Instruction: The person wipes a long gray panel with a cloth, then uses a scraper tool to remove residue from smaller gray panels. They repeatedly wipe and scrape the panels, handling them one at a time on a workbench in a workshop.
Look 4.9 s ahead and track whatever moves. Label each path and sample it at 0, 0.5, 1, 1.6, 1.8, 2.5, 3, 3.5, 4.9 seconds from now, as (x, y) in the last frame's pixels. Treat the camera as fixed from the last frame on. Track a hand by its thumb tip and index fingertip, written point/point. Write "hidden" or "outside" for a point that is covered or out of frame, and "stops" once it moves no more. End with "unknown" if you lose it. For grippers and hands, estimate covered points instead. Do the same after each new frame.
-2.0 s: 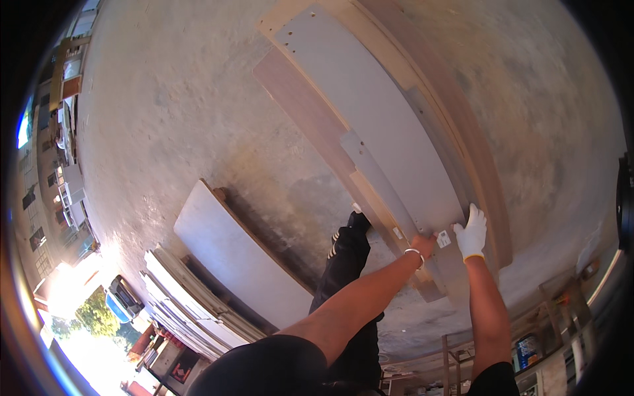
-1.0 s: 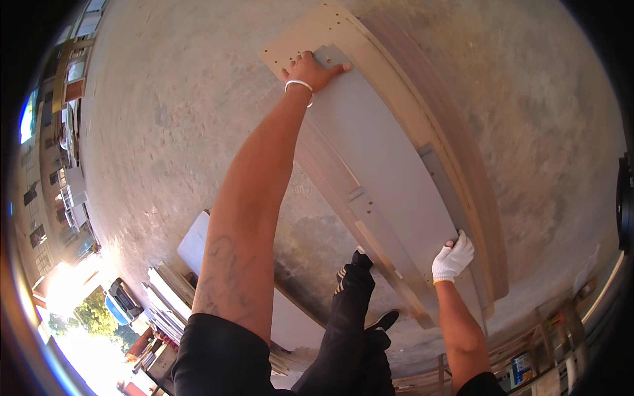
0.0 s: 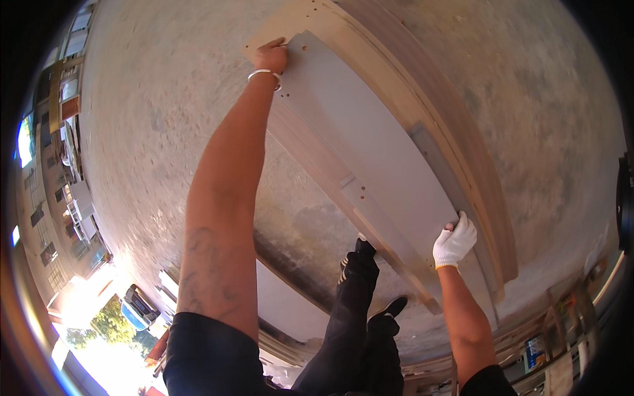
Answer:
long gray panel: (384, 163) (400, 181) (398, 192) (455, 268) (468, 297) (477, 314) (477, 308) (468, 291) (475, 305)
left hand: (293, 40)/(284, 39) (292, 52)/(271, 39) (363, 147)/(372, 129) (401, 242)/(439, 229) (423, 267)/(462, 256) (420, 244)/(465, 238) (442, 227)/(462, 213) (445, 242)/(466, 226) (431, 302)/(428, 295)
right hand: (449, 228)/(463, 212) (447, 224)/(461, 210) (445, 221)/(460, 209) (448, 248)/(470, 235) (447, 286)/(469, 283) (469, 317)/(470, 316) (473, 320)/(476, 320) (477, 319)/(478, 316) (389, 390)/(394, 382)

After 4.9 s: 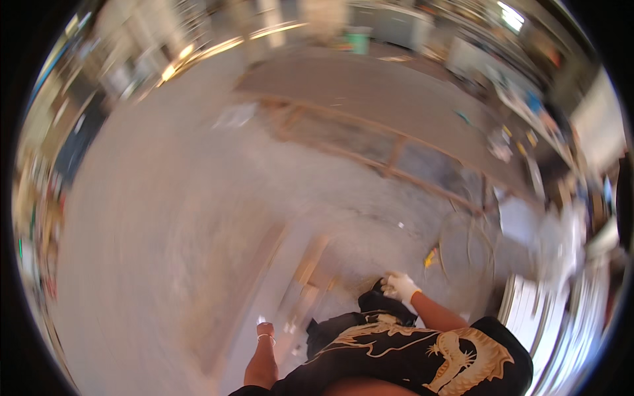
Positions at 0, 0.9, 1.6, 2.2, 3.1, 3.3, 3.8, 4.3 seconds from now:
small gray panel with white label: hidden (534, 178) (534, 178) (530, 176) (503, 182) (507, 184) (514, 177) (515, 177)
small gray panel with drilled holes: hidden (528, 175) (528, 175) (528, 185) (503, 184) (505, 184) stops
left hand: (274, 325)/(274, 327) (378, 209)/(374, 208) (475, 183)/(474, 184) (519, 183)/(509, 183) (491, 177)/(493, 171) (497, 177)/(499, 172) (502, 177)/(504, 169) (504, 176)/(505, 168)
right hand: (389, 277)/(385, 274) (452, 292)/(448, 292) (494, 247)/(490, 250) (529, 184)/(529, 188) (498, 188)/(495, 198) (500, 191)/(496, 202) (517, 198)/(525, 202) (521, 183)/(518, 185)

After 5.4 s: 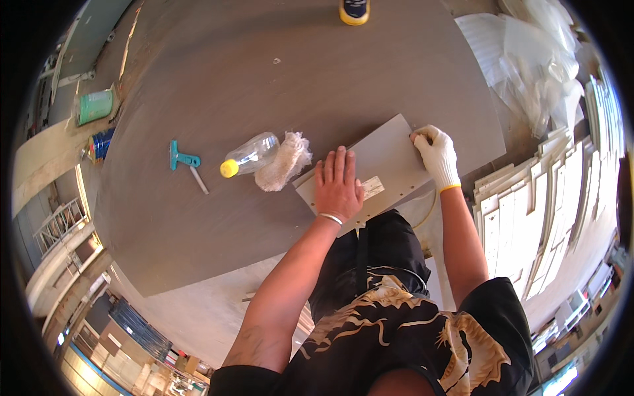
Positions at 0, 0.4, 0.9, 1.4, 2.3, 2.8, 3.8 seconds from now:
teal scraper: (181, 156) (181, 156) (181, 156) (194, 149) (404, 210) (434, 189) (432, 165)
left hand: (357, 181)/(350, 150) (368, 178)/(360, 149) (338, 193)/(332, 169) (201, 143)/(197, 147) (389, 223)/(393, 226) (362, 165)/(347, 135) (369, 173)/(354, 142)
right hand: (417, 138)/(417, 135) (426, 128)/(421, 126) (433, 130)/(429, 126) (426, 166)/(423, 148) (386, 235)/(397, 202) (409, 207)/(420, 183) (416, 194)/(424, 167)

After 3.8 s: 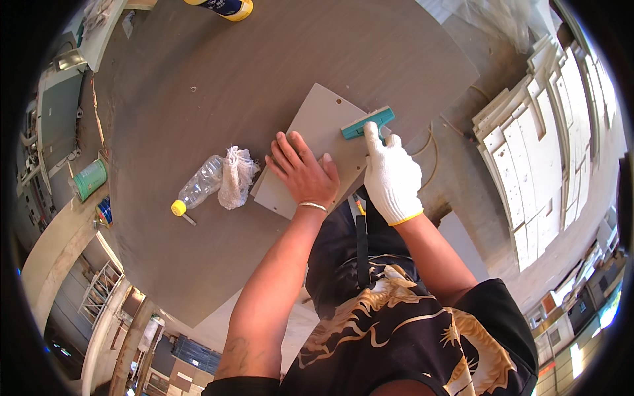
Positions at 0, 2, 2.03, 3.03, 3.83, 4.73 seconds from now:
teal scraper: (369, 127) (333, 99) (335, 100) (377, 26) (376, 137) (334, 104)
left hand: (325, 155)/(293, 131) (330, 154)/(297, 131) (331, 154)/(297, 131) (331, 155)/(297, 130) (327, 155)/(294, 130) (362, 181)/(356, 153)
right hand: (380, 162)/(378, 129) (351, 132)/(344, 103) (350, 132)/(344, 103) (384, 62)/(382, 32) (384, 162)/(379, 134) (380, 96)/(346, 85)

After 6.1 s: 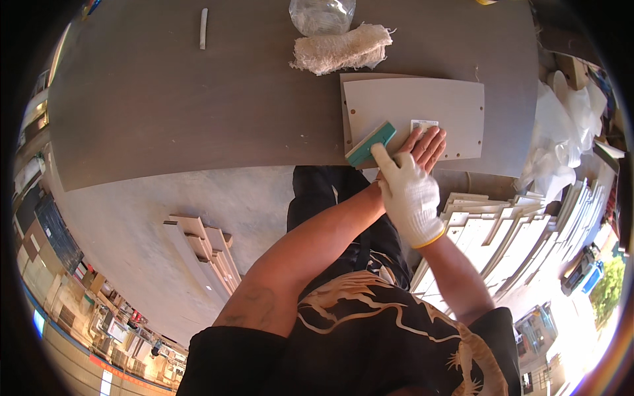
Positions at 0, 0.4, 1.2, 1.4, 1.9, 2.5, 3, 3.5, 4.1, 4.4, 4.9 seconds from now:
small gray panel with white label: (416, 119) (411, 124) (413, 127) (413, 127) (413, 125) (408, 125) (412, 119) (398, 111) stops
teal scraper: (372, 146) (367, 154) (361, 138) (361, 133) (350, 109) (466, 130) (372, 200) (391, 191) (372, 181) (392, 184) (397, 185)
left hand: (426, 166)/(444, 138) (423, 167)/(438, 141) (413, 165)/(428, 145) (417, 168)/(430, 147) (419, 163)/(433, 145) (420, 186)/(434, 162) (370, 146)/(384, 110) (403, 106)/(420, 74) (402, 104)/(422, 72) (401, 101)/(420, 70) (400, 106)/(420, 73)
right hand: (386, 176)/(377, 146) (378, 185)/(371, 154) (371, 162)/(365, 137) (367, 158)/(364, 131) (357, 141)/(359, 118) (453, 166)/(470, 139) (355, 218)/(383, 204) (367, 206)/(395, 196) (342, 189)/(375, 186) (363, 189)/(394, 189) (374, 195)/(401, 186)

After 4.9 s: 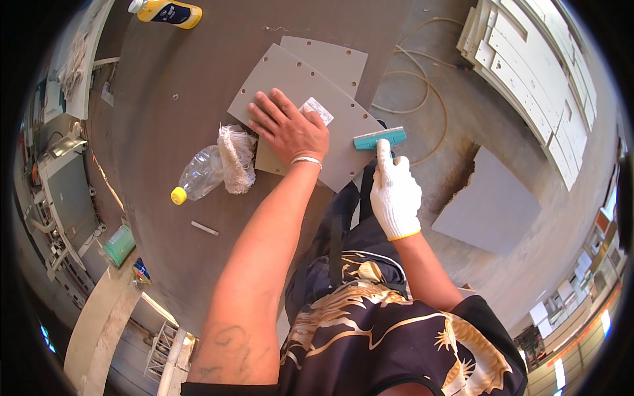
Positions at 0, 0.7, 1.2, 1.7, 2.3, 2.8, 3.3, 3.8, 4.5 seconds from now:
teal scraper: (380, 142) (324, 76) (304, 60) (294, 52) (294, 56) (291, 52) (291, 48) (283, 18) (376, 120)
left hand: (305, 110)/(271, 90) (312, 111)/(277, 92) (315, 111)/(281, 94) (317, 115)/(281, 95) (317, 115)/(281, 95) (321, 112)/(284, 93) (321, 114)/(285, 94) (319, 115)/(283, 94) (313, 117)/(278, 93)
right hand: (379, 170)/(383, 138) (329, 104)/(327, 76) (316, 91)/(312, 62) (307, 75)/(299, 53) (311, 75)/(300, 57) (306, 71)/(295, 50) (307, 63)/(295, 50) (299, 29)/(290, 14) (391, 151)/(377, 116)

